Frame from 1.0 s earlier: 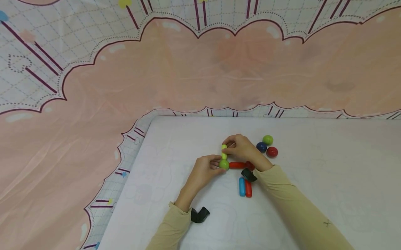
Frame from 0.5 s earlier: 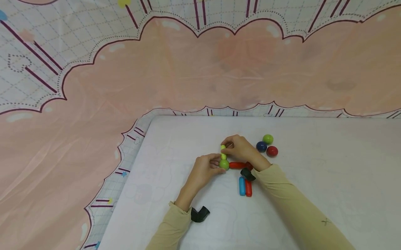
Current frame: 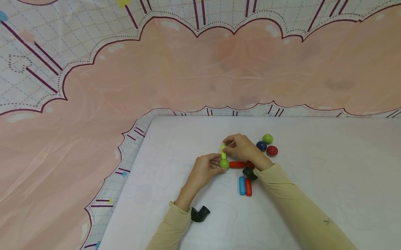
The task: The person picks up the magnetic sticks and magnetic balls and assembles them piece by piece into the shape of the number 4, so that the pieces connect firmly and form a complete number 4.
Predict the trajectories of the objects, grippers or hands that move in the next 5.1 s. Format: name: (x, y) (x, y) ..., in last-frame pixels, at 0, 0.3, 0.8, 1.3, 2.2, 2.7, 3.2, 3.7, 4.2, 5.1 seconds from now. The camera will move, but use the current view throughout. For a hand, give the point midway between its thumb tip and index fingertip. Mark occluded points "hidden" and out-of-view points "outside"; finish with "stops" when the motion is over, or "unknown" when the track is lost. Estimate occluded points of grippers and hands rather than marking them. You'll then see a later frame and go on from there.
red magnetic stick: (249, 187) (249, 187) (249, 187) (249, 187) (249, 187) (249, 187) (249, 187) (248, 187) (250, 188) (259, 189)
right hand: (219, 147) (222, 145) (225, 150) (227, 158) (235, 173) (240, 181) (242, 184) (240, 185) (243, 186) (250, 187)

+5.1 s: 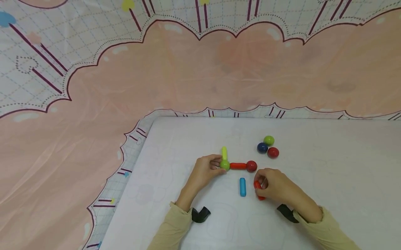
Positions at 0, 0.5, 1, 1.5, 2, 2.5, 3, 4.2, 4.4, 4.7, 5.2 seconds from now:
red magnetic stick: (259, 190) (263, 189) (265, 183) (262, 173) (258, 160) (254, 152) (251, 151) (249, 154) stops
right hand: (251, 189) (254, 187) (255, 180) (254, 169) (252, 155) (249, 147) (246, 147) (244, 150) (244, 152) stops

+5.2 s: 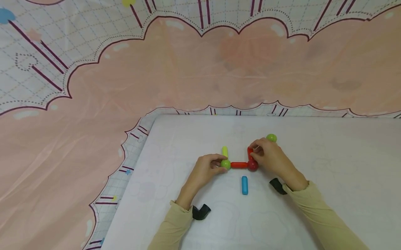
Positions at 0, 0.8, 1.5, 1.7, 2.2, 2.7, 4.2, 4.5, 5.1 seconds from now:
dark blue magnetic ball: hidden (264, 146) (263, 145) (263, 145) (263, 146) (261, 145) (238, 138) (233, 138) (226, 138)
right hand: (247, 153) (255, 147) (255, 145) (256, 146) (255, 148) (254, 146) (230, 139) (226, 137) (219, 137)

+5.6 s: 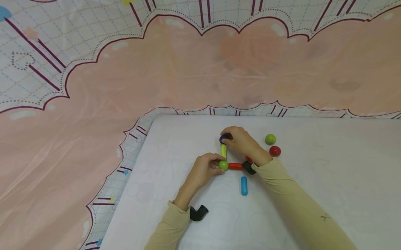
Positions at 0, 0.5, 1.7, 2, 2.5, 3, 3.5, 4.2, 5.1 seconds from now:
left hand: (221, 166) (221, 166) (221, 165) (221, 164) (221, 164) (220, 161) (225, 160) (238, 161) (248, 165)
right hand: (217, 138) (218, 138) (224, 140) (228, 140) (237, 140) (245, 141) (254, 141) (265, 144) (268, 152)

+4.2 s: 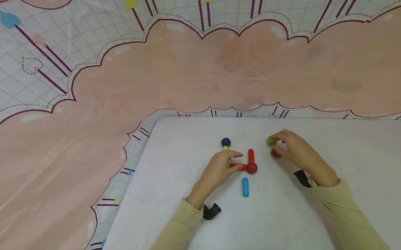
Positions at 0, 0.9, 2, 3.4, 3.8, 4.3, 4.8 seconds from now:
red magnetic ball: (275, 153) (276, 151) (271, 150) (254, 140) (253, 142) (251, 142) (249, 143)
left hand: (239, 162) (249, 166) stops
right hand: (267, 145) (270, 153) (264, 152) (247, 142) stops

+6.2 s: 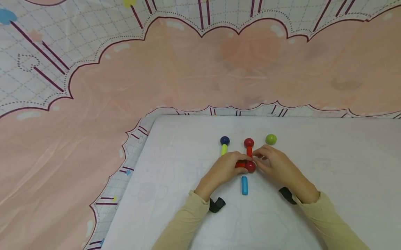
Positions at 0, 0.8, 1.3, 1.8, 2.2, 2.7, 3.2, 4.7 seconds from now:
light blue magnetic stick: (244, 185) (244, 185) (244, 185) (244, 185) (247, 183) (252, 182) stops
right hand: (249, 160) (247, 177) (242, 183) (241, 184) (243, 185) (247, 182) (249, 180) (257, 162)

